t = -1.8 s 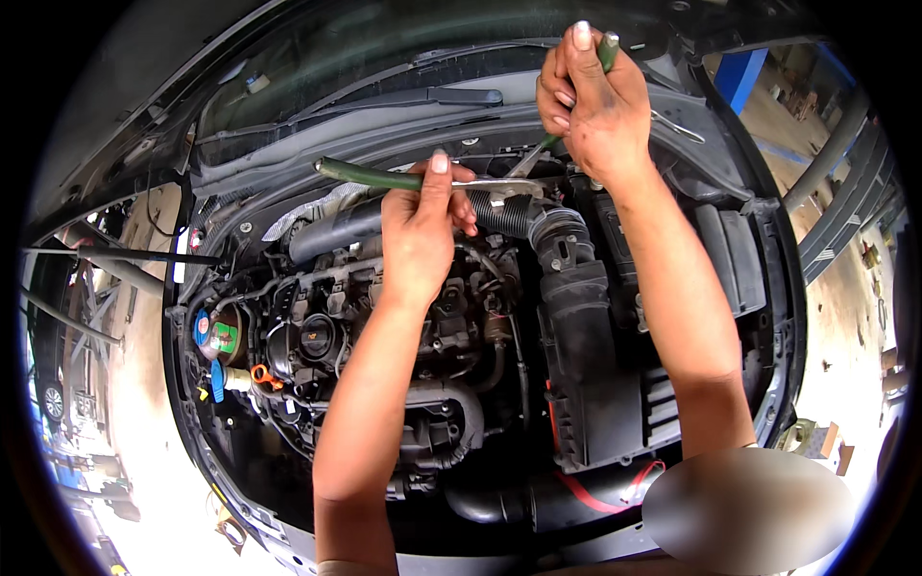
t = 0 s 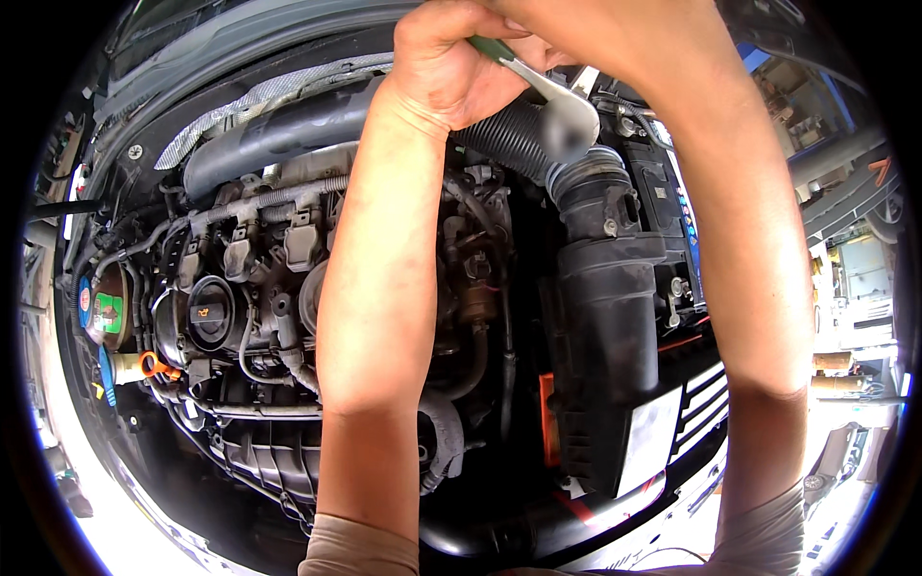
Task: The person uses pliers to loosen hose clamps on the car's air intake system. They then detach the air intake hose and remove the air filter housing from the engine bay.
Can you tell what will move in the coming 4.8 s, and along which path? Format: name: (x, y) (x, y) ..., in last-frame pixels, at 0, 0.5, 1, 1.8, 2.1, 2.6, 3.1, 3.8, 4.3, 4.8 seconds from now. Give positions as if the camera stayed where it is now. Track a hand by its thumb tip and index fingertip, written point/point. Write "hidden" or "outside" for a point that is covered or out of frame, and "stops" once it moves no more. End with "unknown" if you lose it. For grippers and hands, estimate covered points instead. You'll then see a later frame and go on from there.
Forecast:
green-handled pliers: (536, 79) (535, 74) (531, 82) (544, 94) (545, 95) (583, 76) (575, 73) (557, 78) (546, 80) (550, 91)
black air filter housing cover: (622, 360) (622, 360) (622, 360) (622, 360) (622, 360) (622, 360) (644, 356) (656, 363) hidden hidden
left hand: (448, 22)/outside (461, 4)/outside (402, 18)/outside (437, 5)/outside outside (585, 1)/(649, 25) (574, 8)/(660, 30) outside/(642, 13) outside outside

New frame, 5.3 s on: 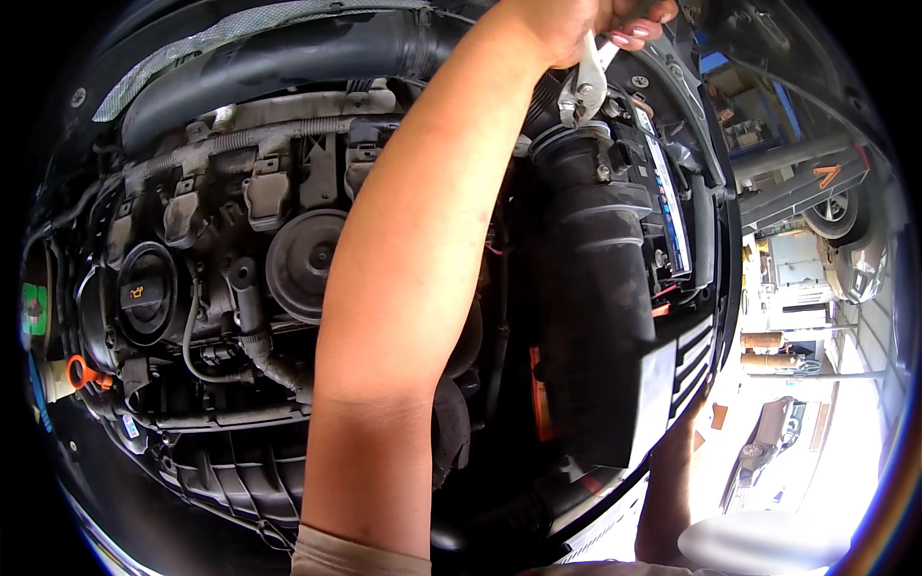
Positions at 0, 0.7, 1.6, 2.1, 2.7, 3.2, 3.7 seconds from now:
green-handled pliers: (592, 60) (579, 38) (548, 14) (552, 14) (581, 44) (580, 124) (588, 113)
black air filter housing cover: hidden (622, 343) (648, 340) (640, 343) (602, 347) stops
left hand: outside outside outside outside outside outside/(674, 9) outside/(677, 15)

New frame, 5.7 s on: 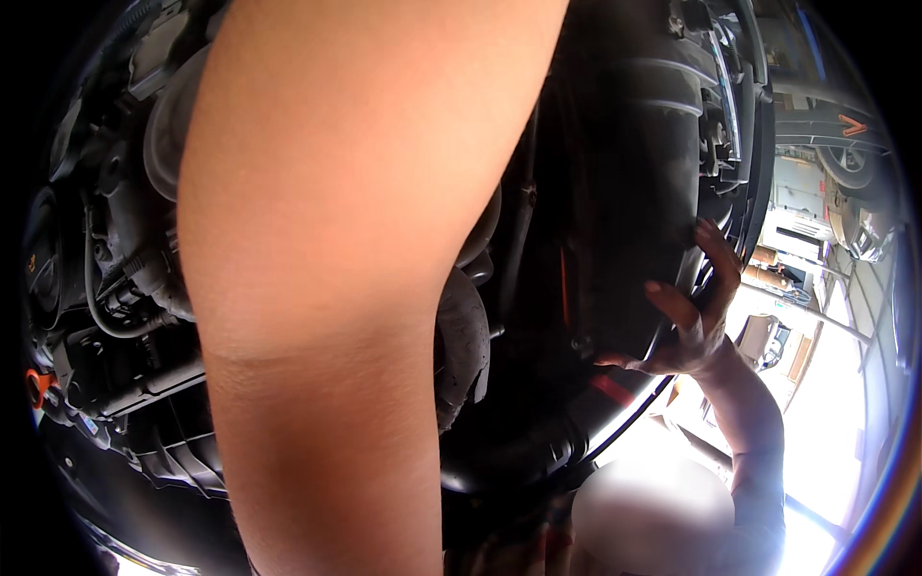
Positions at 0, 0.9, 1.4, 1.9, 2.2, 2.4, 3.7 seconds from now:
black air filter housing cover: (634, 238) (638, 232) (659, 210) stops

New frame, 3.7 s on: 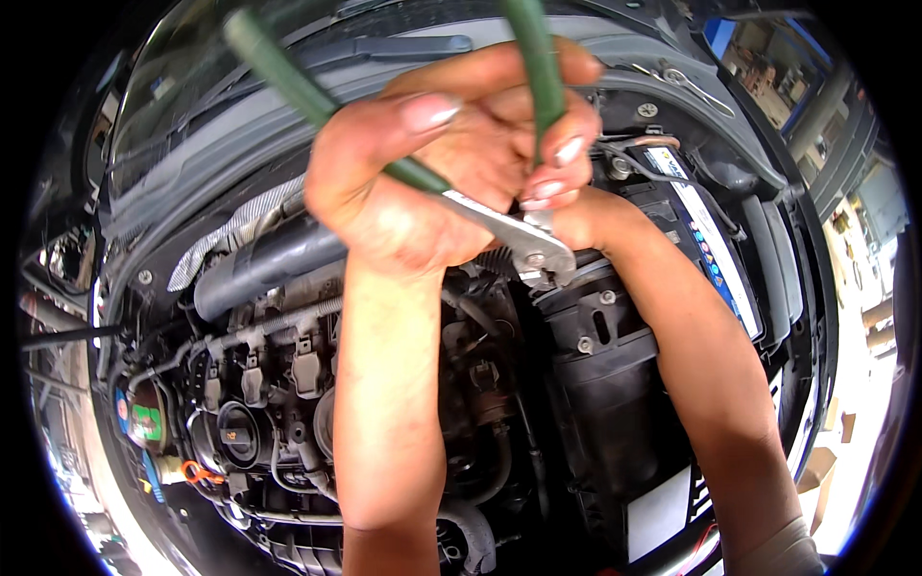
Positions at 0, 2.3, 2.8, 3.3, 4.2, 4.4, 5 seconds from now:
green-handled pliers: (483, 209) hidden hidden hidden (453, 192) (450, 189) (480, 205)
black air filter housing cover: (631, 446) (655, 454) (643, 458) (626, 459) (655, 461) (651, 452) (645, 441)
right hand: (486, 250)/(493, 235) (715, 503)/(717, 437) (711, 522)/(716, 443) (679, 536)/(688, 467) (706, 522)/(689, 474) (712, 524)/(689, 471) (725, 491)/(789, 421)

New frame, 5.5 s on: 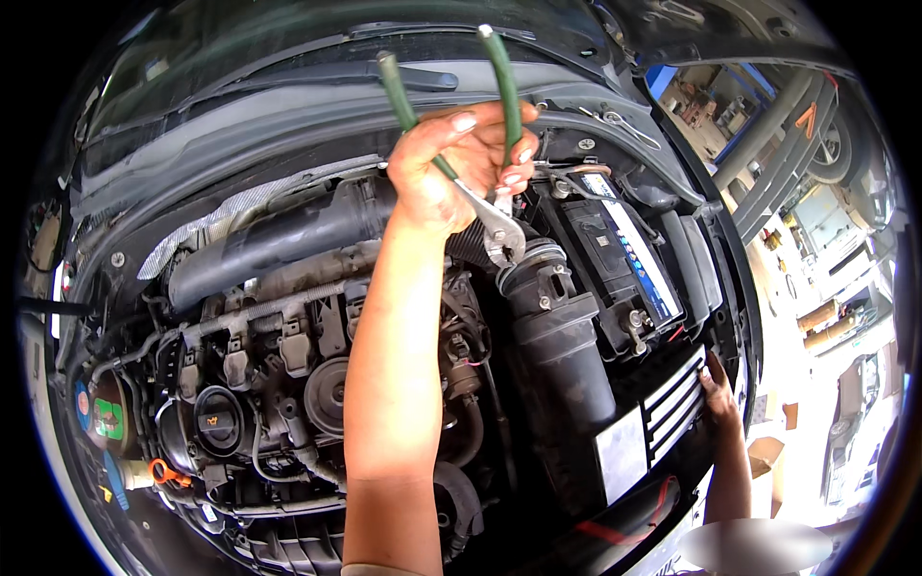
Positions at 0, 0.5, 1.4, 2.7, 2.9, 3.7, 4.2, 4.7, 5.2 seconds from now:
green-handled pliers: (481, 199) (483, 202) (489, 202) (490, 202) (490, 196) (451, 189) (475, 195) (534, 181) (469, 67)
black air filter housing cover: (598, 406) (619, 400) (632, 406) (608, 401) (607, 395) (591, 416) (575, 393) (570, 404) (614, 408)
left hand: (447, 115)/(539, 111) (452, 103)/(547, 103) (463, 102)/(556, 101) (454, 98)/(523, 111) (458, 99)/(523, 115) (370, 111)/(463, 89) (432, 117)/(529, 110) (495, 112)/(555, 122) (509, 90)/(543, 85)
right hand: (697, 369)/(700, 352) (718, 352)/(724, 342) (752, 390)/(753, 334) (661, 446)/(648, 416) (666, 450)/(647, 413) (680, 492)/(630, 450) (657, 480)/(607, 449) (653, 492)/(627, 431) (483, 108)/(592, 23)

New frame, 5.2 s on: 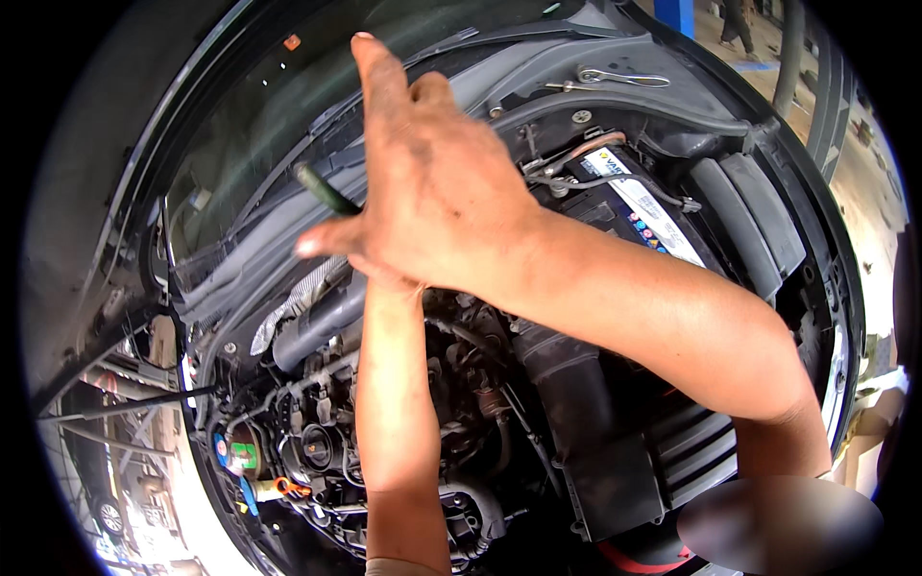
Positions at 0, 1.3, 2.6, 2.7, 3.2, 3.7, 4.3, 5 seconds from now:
green-handled pliers: (326, 192) (500, 196) (494, 221) (504, 235) (392, 102) (477, 218) (476, 207) (492, 209)
black air filter housing cover: (605, 439) (605, 439) (605, 439) (605, 439) (605, 439) (605, 439) (629, 417) (626, 408)
black ribbed intake hose: hidden (450, 266) (463, 287) (457, 292) (462, 300) (448, 268) stops
left hand: (360, 190)/(426, 131) (493, 235)/(499, 232) (519, 238)/(520, 227) (519, 239)/(520, 228) (511, 243)/(512, 230) (538, 441)/(465, 374) (654, 501)/(621, 445) (661, 494)/(620, 436)
right hand: (336, 233)/(397, 53) (420, 95)/(493, 68) (395, 106)/(450, 77) (395, 101)/(451, 70) (382, 118)/(437, 82) (409, 112)/(486, 93) (422, 109)/(497, 89) (427, 101)/(520, 86)

